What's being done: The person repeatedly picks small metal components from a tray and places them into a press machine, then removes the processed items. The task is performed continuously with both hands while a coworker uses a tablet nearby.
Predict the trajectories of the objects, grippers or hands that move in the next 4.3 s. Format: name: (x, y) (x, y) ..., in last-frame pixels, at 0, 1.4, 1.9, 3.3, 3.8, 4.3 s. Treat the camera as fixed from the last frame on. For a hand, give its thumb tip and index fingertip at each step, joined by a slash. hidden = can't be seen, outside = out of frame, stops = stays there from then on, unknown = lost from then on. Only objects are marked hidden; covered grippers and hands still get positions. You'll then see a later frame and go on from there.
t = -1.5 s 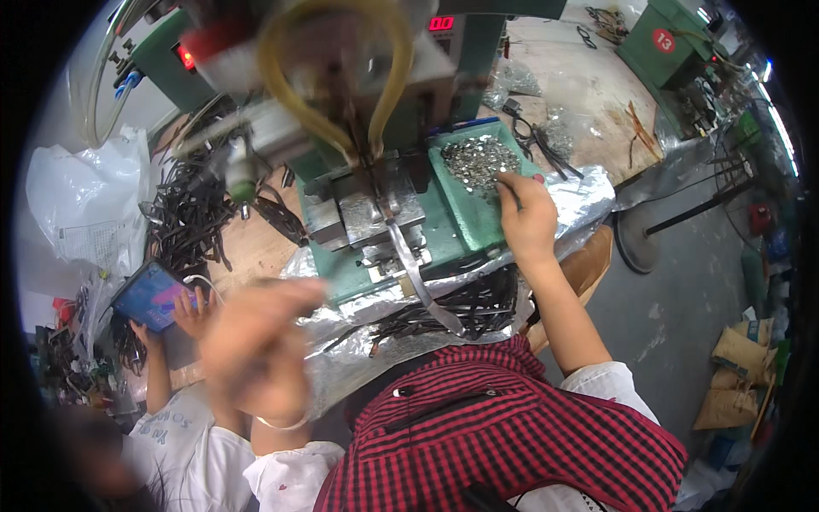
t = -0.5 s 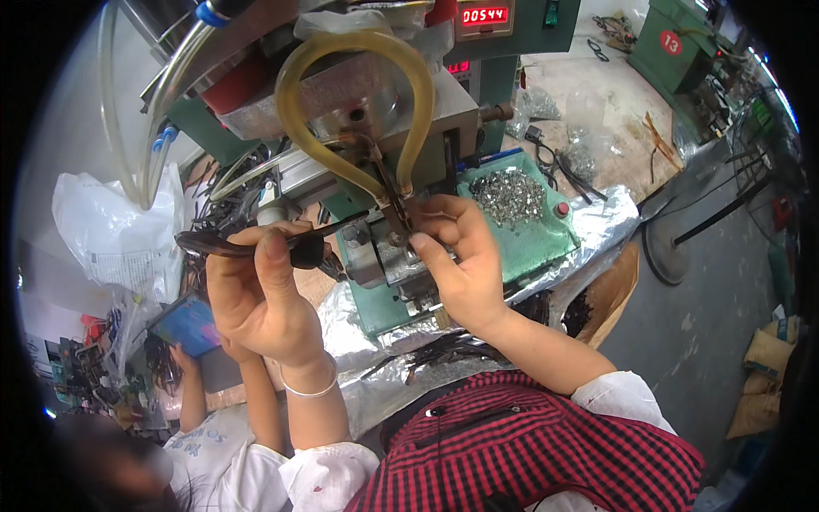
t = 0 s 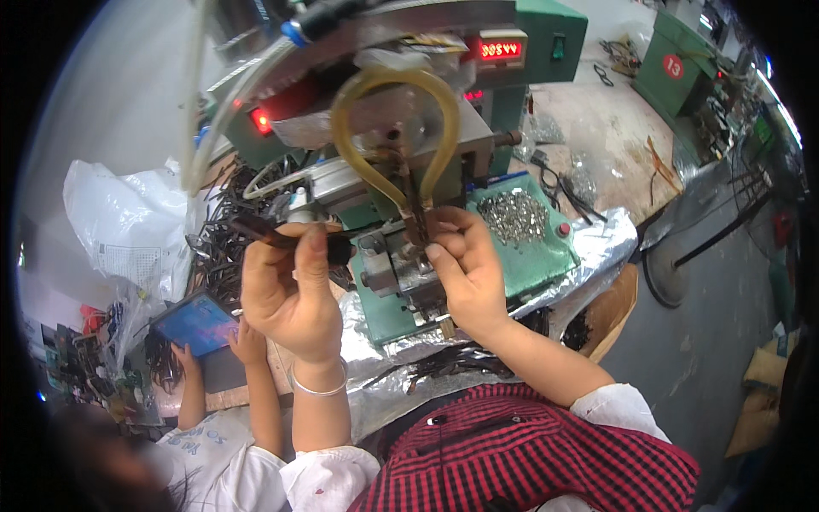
dark eyeglass temple arm: (297, 239) (472, 312) (472, 312) hidden hidden hidden
dark eyeglass temple arm: hidden hidden hidden (454, 314) (448, 324) (471, 313)
left hand: (313, 236)/(305, 234) (329, 286)/(328, 269) (246, 229)/(239, 234) (462, 308)/(462, 299) (455, 314)/(456, 303) (313, 309)/(314, 297)
right hand: (429, 248)/(436, 213) (528, 248)/(529, 241) (538, 242)/(537, 234) (529, 257)/(524, 240) (522, 260)/(532, 253) (516, 242)/(516, 236)

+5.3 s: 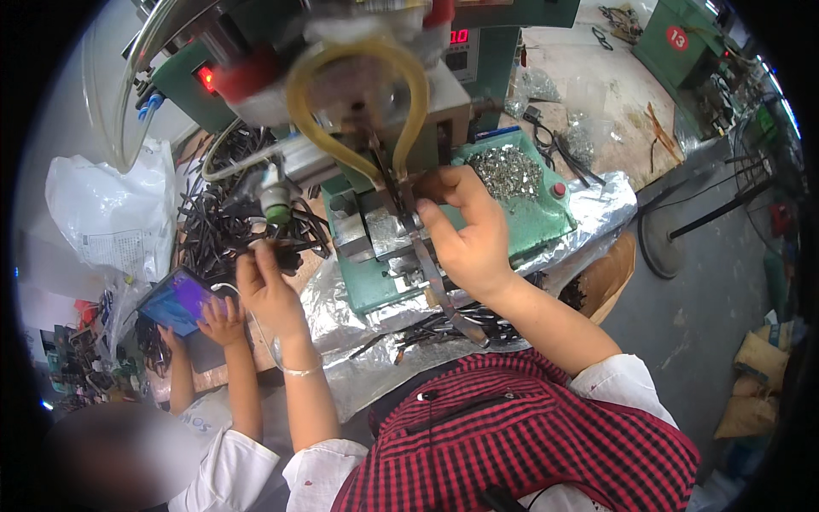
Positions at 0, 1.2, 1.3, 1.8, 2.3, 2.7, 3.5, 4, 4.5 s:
dark eyeglass temple arm: (260, 248) (441, 299) (435, 291) (435, 291) (435, 291) (431, 284) hidden hidden hidden
dark eyeglass temple arm: hidden hidden hidden hidden hidden (221, 286) (436, 286) (447, 289) (447, 289)
left hand: (259, 249)/(272, 248) (439, 313)/(438, 292) (393, 332)/(383, 316) (258, 270)/(256, 255) (262, 238)/(260, 223) (246, 253)/(248, 242) (455, 283)/(447, 280) (286, 322)/(283, 312) (264, 257)/(259, 245)
right hand: (422, 204)/(424, 182) (506, 217)/(509, 210) (513, 216)/(516, 210) (521, 198)/(518, 189) (456, 190)/(446, 173) (408, 213)/(422, 158) (530, 203)/(529, 191) (526, 208)/(525, 197) (546, 212)/(545, 202)

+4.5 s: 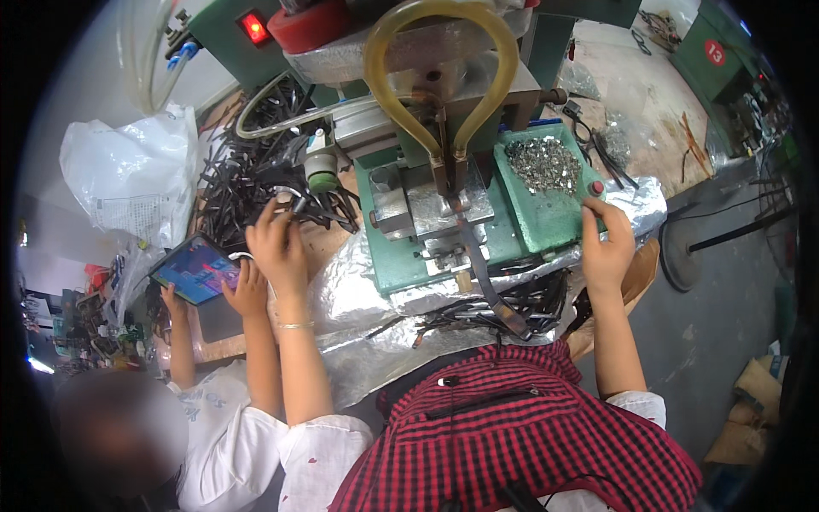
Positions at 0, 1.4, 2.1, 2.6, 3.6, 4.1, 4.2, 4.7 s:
dark eyeglass temple arm: hidden (472, 263) (482, 279) (482, 279) hidden hidden hidden hidden
dark eyeglass temple arm: hidden hidden hidden hidden (475, 263) (480, 271) (477, 272) (484, 279)
left hand: (289, 226)/(285, 213) (489, 264)/(484, 269) (286, 260)/(281, 252) (306, 231)/(299, 219) (479, 289)/(473, 281) (493, 274)/(485, 271) (487, 278)/(486, 271) (285, 221)/(279, 213)
right hand: (585, 210)/(584, 200) (573, 187)/(570, 168) (559, 202)/(559, 195) (596, 214)/(593, 204) (468, 225)/(483, 144) (561, 212)/(567, 202) (552, 210)/(561, 205) (562, 183)/(561, 174)

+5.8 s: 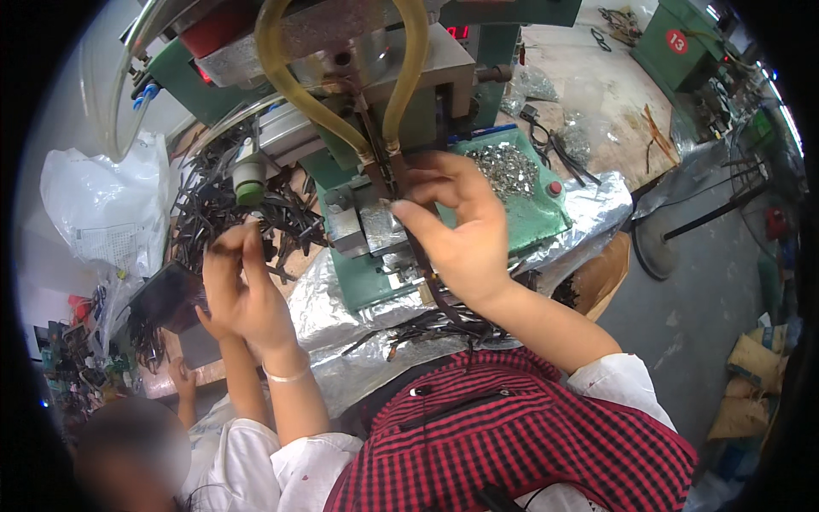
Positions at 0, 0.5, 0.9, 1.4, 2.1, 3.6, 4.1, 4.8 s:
dark eyeglass temple arm: (241, 243) (428, 277) (430, 288) (431, 288) (431, 288) hidden hidden hidden
left hand: (257, 238)/(257, 236) (449, 278)/(443, 276) (428, 302)/(428, 285) (262, 263)/(249, 276) (259, 254)/(250, 261) (426, 305)/(437, 296) (234, 264)/(231, 254) (260, 229)/(274, 228)
right hand: (401, 208)/(416, 161) (535, 171)/(547, 138) (524, 213)/(530, 208) (507, 187)/(505, 178) (424, 194)/(424, 173) (514, 216)/(519, 208) (506, 196)/(507, 184) (459, 197)/(457, 179)

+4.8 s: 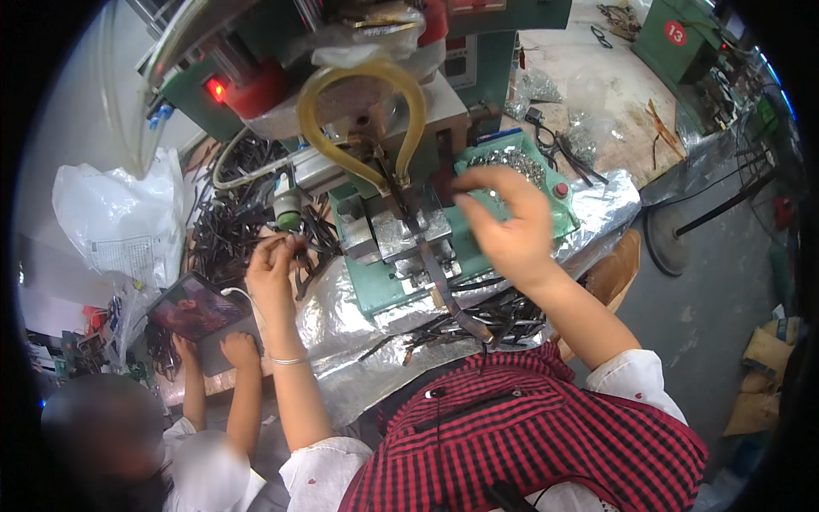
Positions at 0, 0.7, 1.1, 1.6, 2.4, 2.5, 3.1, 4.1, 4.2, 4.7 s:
dark eyeglass temple arm: hidden hidden hidden hidden hidden hidden (400, 280) (467, 288) stops
left hand: (277, 239)/(290, 238) (444, 304)/(437, 300) (458, 282)/(450, 282) (331, 325)/(321, 316) (285, 254)/(282, 248) (291, 251)/(288, 246) (408, 312)/(409, 308) (316, 313)/(307, 301) (259, 277)/(252, 265) (232, 227)/(229, 225)
right hand: (467, 202)/(464, 185) (430, 239)/(434, 169) (530, 203)/(530, 188) (526, 215)/(529, 207) (452, 197)/(447, 184) (438, 193)/(435, 179) (424, 254)/(425, 182) (532, 212)/(533, 210) (525, 206)/(526, 198) (569, 230)/(569, 221)

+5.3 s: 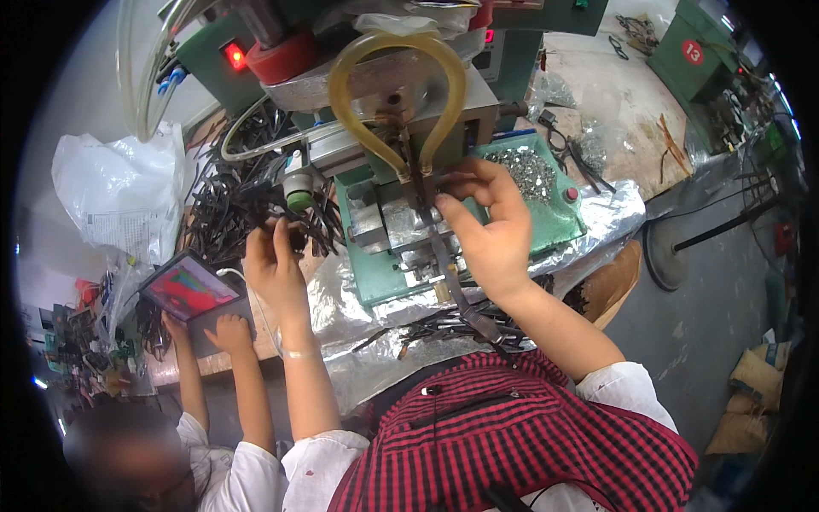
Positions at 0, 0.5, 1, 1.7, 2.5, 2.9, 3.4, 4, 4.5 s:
dark eyeglass temple arm: (274, 230) (453, 269) (464, 280) (517, 278) (451, 273) hidden hidden hidden hidden
dark eyeglass temple arm: hidden hidden hidden hidden hidden hidden (263, 256) (428, 282) (482, 277)
left hand: (277, 226)/(279, 224) (468, 289)/(460, 287) (465, 290)/(464, 285) (215, 200)/(207, 222) (303, 209)/(294, 206) (268, 210)/(261, 207) (268, 240)/(272, 228) (459, 275)/(460, 269) (268, 277)/(276, 255)
right hand: (440, 201)/(456, 165) (509, 204)/(498, 186) (530, 214)/(534, 203) (542, 198)/(541, 188) (437, 200)/(453, 161) (435, 246)/(451, 164) (555, 230)/(559, 218) (541, 177)/(542, 165) (545, 204)/(544, 196)

